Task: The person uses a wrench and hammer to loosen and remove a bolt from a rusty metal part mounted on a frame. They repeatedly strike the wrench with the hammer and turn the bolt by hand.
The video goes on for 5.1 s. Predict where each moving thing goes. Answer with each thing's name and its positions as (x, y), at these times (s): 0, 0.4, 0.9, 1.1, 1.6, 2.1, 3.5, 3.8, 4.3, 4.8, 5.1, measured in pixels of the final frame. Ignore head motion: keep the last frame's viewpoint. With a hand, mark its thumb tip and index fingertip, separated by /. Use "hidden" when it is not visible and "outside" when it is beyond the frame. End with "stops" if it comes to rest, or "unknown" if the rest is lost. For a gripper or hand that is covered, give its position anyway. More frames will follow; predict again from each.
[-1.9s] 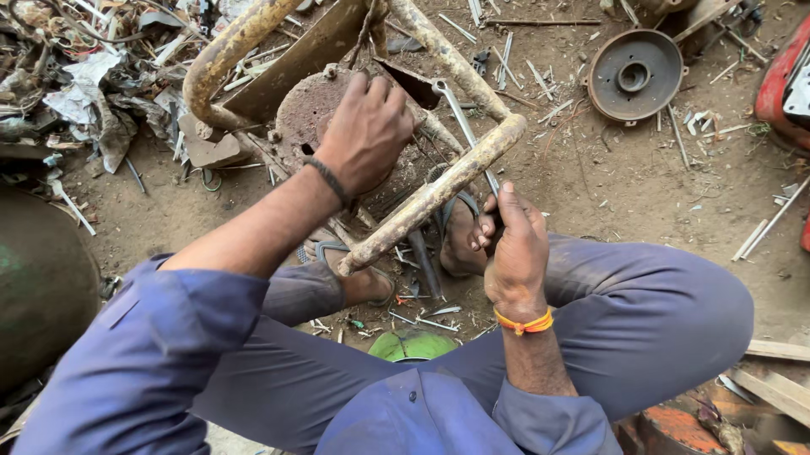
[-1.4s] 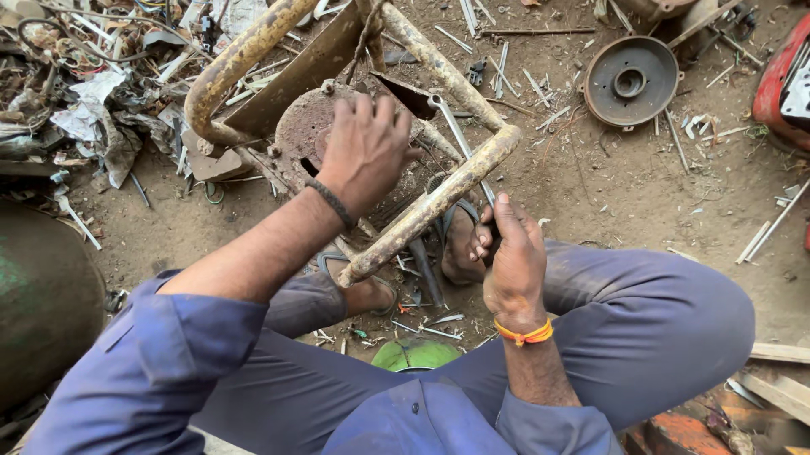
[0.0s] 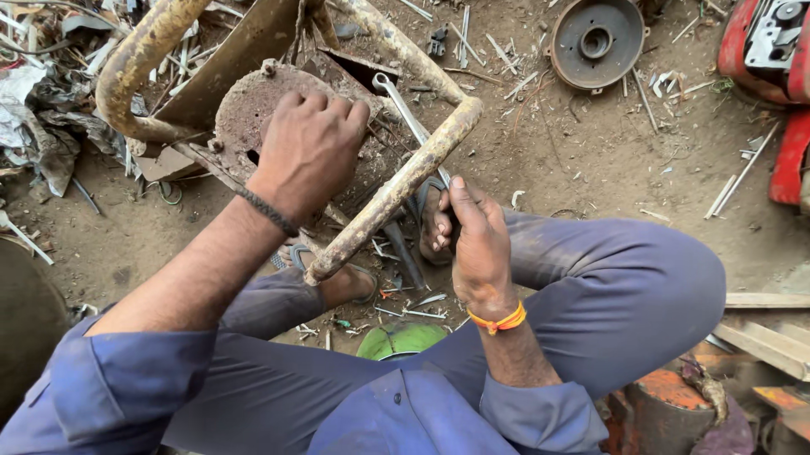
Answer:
silver combination wrench: (423, 139) (420, 139) (421, 140) (421, 135) (439, 128) (435, 127) (430, 125) (431, 125) (431, 126) stops
rusty tubular frame with motor: (294, 124) (296, 126) (298, 127) (293, 124) (285, 130) (281, 137) stops
left hand: (362, 121)/(335, 120) (346, 113)/(338, 114) (352, 111)/(348, 113) (364, 118)/(361, 105) (376, 117)/(374, 104) (385, 110)/(367, 103) (375, 105)/(375, 103) (383, 105)/(377, 96) (384, 104)/(379, 98) (381, 106)/(371, 100) (385, 107)/(358, 101)
right hand: (459, 182)/(446, 210) (461, 180)/(447, 205) (464, 181)/(450, 207) (466, 177)/(451, 204) (487, 167)/(473, 194) (482, 165)/(471, 192) stops

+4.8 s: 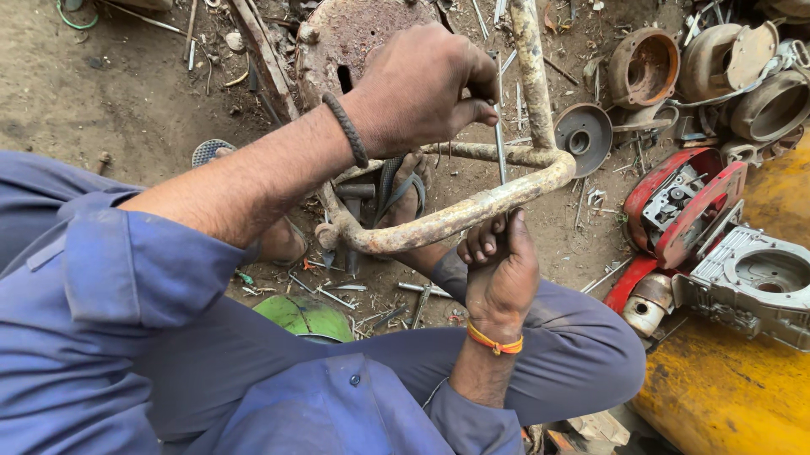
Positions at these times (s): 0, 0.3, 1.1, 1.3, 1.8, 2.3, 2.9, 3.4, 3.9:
silver combination wrench: (501, 155) (503, 158) (500, 157) (499, 154) (500, 154) (499, 156) (494, 162) (499, 186) (503, 169)
left hand: (490, 113)/(480, 101) (488, 115)/(465, 92) (488, 109)/(479, 98) (501, 112)/(461, 97) (485, 123)/(483, 74) (487, 118)/(470, 94) (477, 101)/(470, 98) (516, 104)/(517, 95) (523, 117)/(518, 96)

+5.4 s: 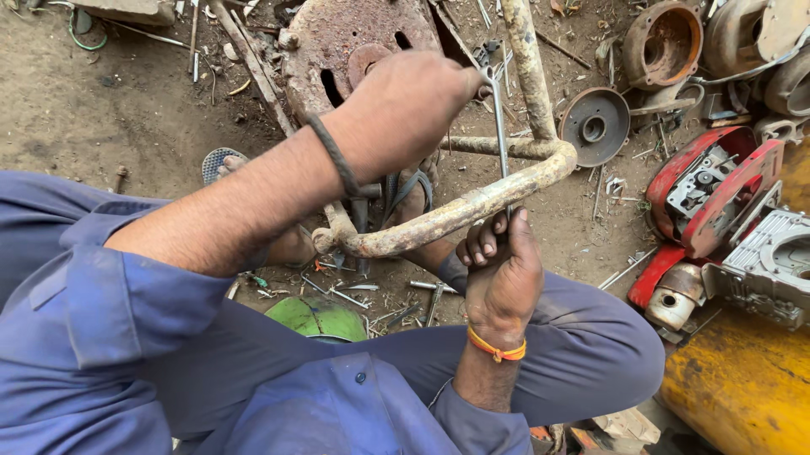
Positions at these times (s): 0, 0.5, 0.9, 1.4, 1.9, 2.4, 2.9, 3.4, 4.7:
silver combination wrench: (502, 149) (500, 154) (508, 208) (508, 145) (495, 147) (520, 144) (486, 245) (518, 190) (221, 57)
rusty tubular frame with motor: (386, 86) (386, 86) (386, 86) (386, 86) (390, 71) (420, 80) (365, 73) (380, 64) (380, 64)
small rusty bolt: (483, 88) (588, 74) hidden hidden hidden hidden hidden hidden hidden
left hand: (451, 98)/(452, 94) (518, 92)/(512, 90) (650, 70)/(692, 33) (354, 117)/(359, 98) (414, 183)/(419, 167) (446, 298)/(450, 286) (348, 274)/(348, 267) (444, 296)/(414, 272) (209, 62)/(209, 129)
right hand: (529, 213)/(502, 231) (527, 214)/(501, 233) (528, 211)/(502, 231) (534, 203)/(508, 223) (527, 196)/(503, 211) (648, 251)/(615, 268) (516, 271)/(505, 300) (568, 260)/(558, 248) (416, 141)/(431, 133)

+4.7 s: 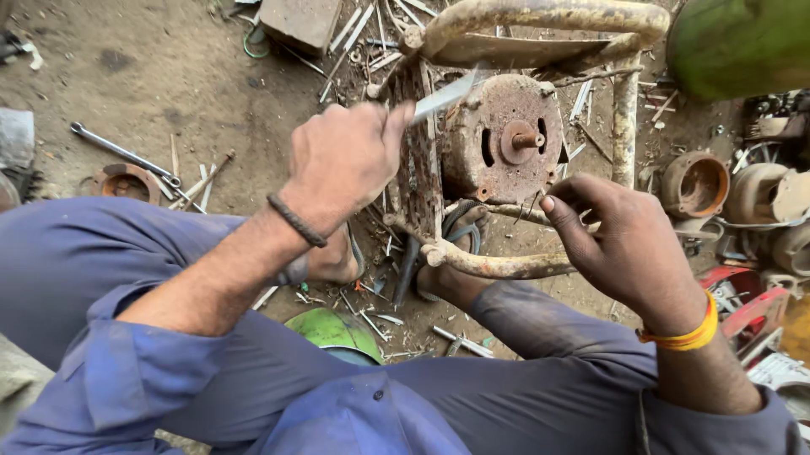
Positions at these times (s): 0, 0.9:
left hand: (411, 111)/(376, 151) (411, 93)/(357, 120)
right hand: (548, 205)/(553, 202) (551, 234)/(563, 224)

